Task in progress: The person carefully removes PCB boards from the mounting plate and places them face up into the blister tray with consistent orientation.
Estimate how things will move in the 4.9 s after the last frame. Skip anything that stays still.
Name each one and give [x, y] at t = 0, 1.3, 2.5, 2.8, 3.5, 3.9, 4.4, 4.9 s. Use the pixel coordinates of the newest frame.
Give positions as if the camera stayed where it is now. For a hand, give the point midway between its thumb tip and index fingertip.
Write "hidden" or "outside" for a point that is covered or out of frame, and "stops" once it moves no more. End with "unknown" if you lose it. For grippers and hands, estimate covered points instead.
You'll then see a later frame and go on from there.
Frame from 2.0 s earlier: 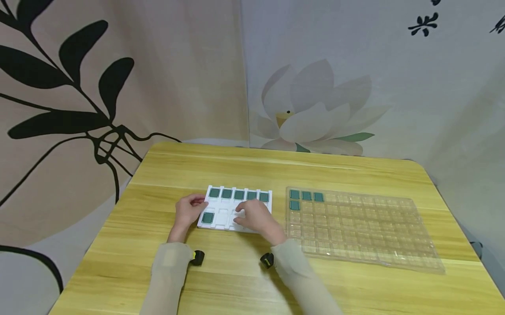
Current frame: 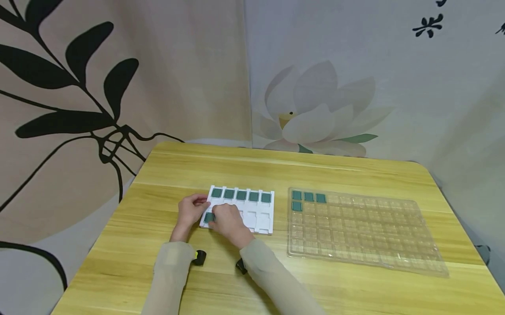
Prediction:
small green square PCB: [209, 218] [221, 214] [254, 208] [263, 205] [283, 202] [294, 202] [306, 205] [310, 207]
right hand: [209, 222] [220, 214] [252, 208] [259, 206] [280, 202] [290, 202] [303, 205] [307, 207]

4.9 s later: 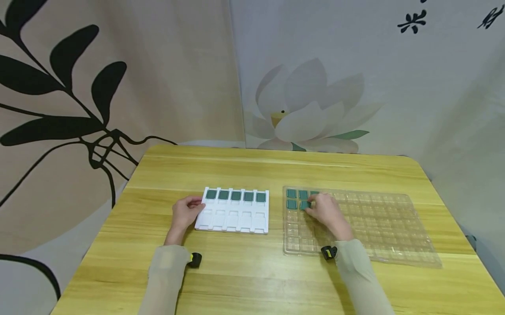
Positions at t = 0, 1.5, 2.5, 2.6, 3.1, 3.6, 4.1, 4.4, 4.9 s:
small green square PCB: [260, 197] [260, 197] [260, 197] [260, 197] [260, 197] [260, 197] [265, 196] [273, 196] [293, 199]
right hand: [302, 205] [294, 201] [263, 198] [260, 198] [255, 197] [254, 197] [259, 197] [266, 196] [284, 198]

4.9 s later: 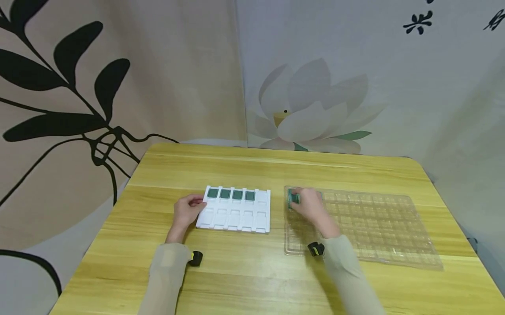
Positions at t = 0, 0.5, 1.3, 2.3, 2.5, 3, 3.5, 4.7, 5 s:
small green square PCB: [295, 199] [316, 204] stops
right hand: [286, 198] [308, 203] [312, 205] [284, 197] [273, 195] [255, 196] [248, 195] stops

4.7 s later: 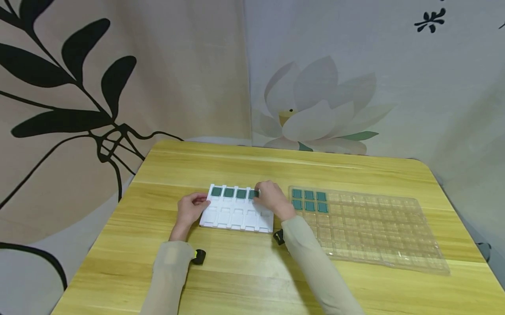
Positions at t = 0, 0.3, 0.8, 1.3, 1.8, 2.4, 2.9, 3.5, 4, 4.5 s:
small green square PCB: [253, 194] [256, 194] [269, 198] [282, 201] [295, 207] [297, 215] stops
right hand: [250, 195] [253, 195] [264, 198] [278, 202] [290, 208] [293, 216] [293, 216] [290, 211] [273, 200] [253, 197]

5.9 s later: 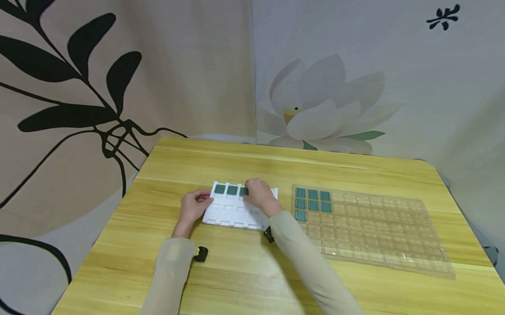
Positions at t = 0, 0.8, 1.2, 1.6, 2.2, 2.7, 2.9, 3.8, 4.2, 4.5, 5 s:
small green square PCB: [244, 192] [251, 194] [263, 197] [276, 199] [304, 204] [315, 212] [315, 215] stops
right hand: [242, 195] [248, 195] [259, 198] [272, 200] [298, 204] [310, 214] [309, 216] [303, 211] [287, 202] [272, 197] [251, 192]

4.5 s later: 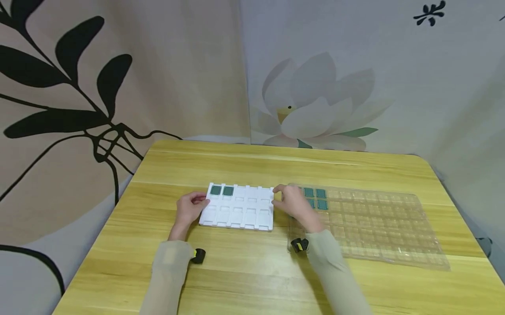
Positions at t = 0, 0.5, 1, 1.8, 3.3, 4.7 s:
small green square PCB: [228, 191] [228, 191] [228, 191] [228, 190] [252, 193] [316, 208]
right hand: [268, 196] [247, 192] [231, 191] [224, 191] [248, 194] [313, 208]

